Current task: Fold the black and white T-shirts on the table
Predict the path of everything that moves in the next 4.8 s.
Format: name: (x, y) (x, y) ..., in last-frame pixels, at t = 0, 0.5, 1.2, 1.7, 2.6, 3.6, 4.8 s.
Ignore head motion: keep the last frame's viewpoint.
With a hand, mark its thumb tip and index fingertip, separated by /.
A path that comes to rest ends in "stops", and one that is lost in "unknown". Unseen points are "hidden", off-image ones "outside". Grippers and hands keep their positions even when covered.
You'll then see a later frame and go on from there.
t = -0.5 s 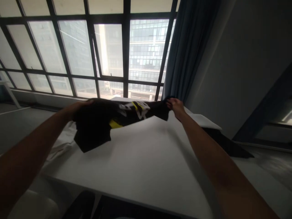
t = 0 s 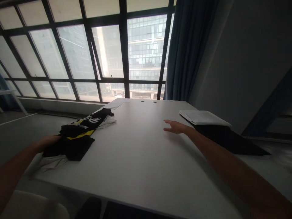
black T-shirt with yellow and white print: (105, 128) (92, 135) stops
plain black T-shirt: (228, 139) (226, 138) (176, 156) (180, 151) (153, 154) (154, 142) hidden
right hand: (163, 130)/(163, 121) (215, 142)/(218, 142) (174, 138)/(175, 140) (192, 124)/(192, 127) (200, 138)/(204, 141) (223, 119)/(225, 125) (182, 142)/(178, 136)

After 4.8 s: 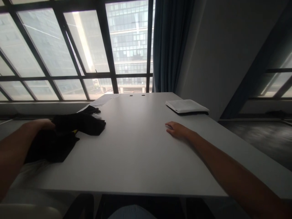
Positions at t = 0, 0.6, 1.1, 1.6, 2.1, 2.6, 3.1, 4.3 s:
plain black T-shirt: hidden (90, 120) (50, 138) stops
white T-shirt: (187, 106) (187, 106) (187, 106) (185, 104) (159, 115) (150, 134) (144, 127) (143, 129)
right hand: (167, 130)/(163, 125) (167, 132)/(165, 129) (175, 120)/(175, 116) (179, 108)/(179, 105) (166, 98)/(164, 93) (162, 131)/(159, 130) (160, 124)/(159, 126) (167, 127)/(164, 121)

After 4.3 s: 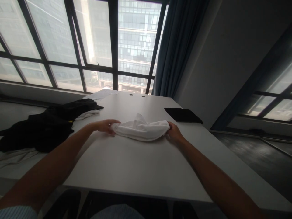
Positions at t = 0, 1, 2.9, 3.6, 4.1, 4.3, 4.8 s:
white T-shirt: (141, 130) (135, 126) (45, 120) stops
black T-shirt with pink lettering: (183, 115) (183, 115) (183, 115) (173, 123) (160, 131) (161, 124) (151, 140)
right hand: (164, 130)/(162, 124) (183, 119)/(181, 118) (173, 122)/(174, 122) (162, 131)/(158, 125) (162, 136)/(162, 119) (183, 116)/(184, 112) (165, 134)/(165, 124)

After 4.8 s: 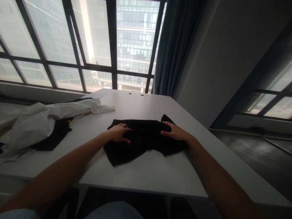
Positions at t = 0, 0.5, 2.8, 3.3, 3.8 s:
black T-shirt with pink lettering: (146, 137) (146, 124) hidden (114, 92) (149, 116)
left hand: (129, 140)/(131, 130) (112, 110)/(112, 111) unknown
right hand: (162, 132)/(163, 122) (192, 120)/(189, 116) (172, 132)/(171, 130) (169, 131)/(168, 124) (170, 121)/(168, 121)

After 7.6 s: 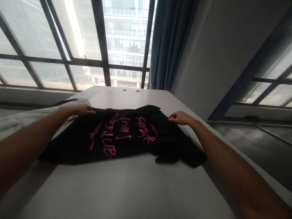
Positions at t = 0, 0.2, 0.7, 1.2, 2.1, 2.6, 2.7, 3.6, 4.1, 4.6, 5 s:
black T-shirt with pink lettering: (125, 134) (125, 140) (126, 141) (131, 138) (135, 135) (141, 132) (141, 132) (139, 133) (138, 134) (139, 125) (138, 125)
left hand: (94, 113)/(91, 113) (95, 114)/(94, 110) (92, 109)/(91, 109) (94, 93)/(90, 95) (113, 110)/(111, 108) (115, 111)/(113, 108) (114, 112)/(113, 109) (111, 115)/(110, 111) (110, 111)/(110, 107) (104, 113)/(102, 115) (102, 137)/(98, 136)
right hand: (168, 120)/(169, 120) (161, 115)/(159, 109) (164, 105)/(164, 107) unknown

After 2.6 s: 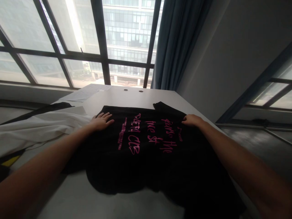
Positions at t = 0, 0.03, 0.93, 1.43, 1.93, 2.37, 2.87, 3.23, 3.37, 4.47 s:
black T-shirt with pink lettering: (146, 146) (146, 146) (144, 147) (142, 147) (144, 141) (147, 154) (148, 146) (155, 153) (161, 164) (158, 192)
left hand: (113, 120)/(111, 115) (113, 121)/(111, 115) (109, 126)/(108, 119) (107, 118)/(108, 113) (98, 127)/(96, 128) (92, 172)/(88, 165) (107, 151)/(110, 149) (84, 147)/(89, 142) (73, 155)/(79, 147) (40, 177)/(45, 173)
right hand: (180, 121)/(181, 120) (179, 119)/(179, 118) (179, 116)/(178, 114) (179, 114)/(179, 112) (190, 133)/(188, 129) (216, 199)/(202, 180) (190, 179)/(179, 169) (231, 160)/(218, 150) (256, 177)/(233, 158) outside/(243, 183)

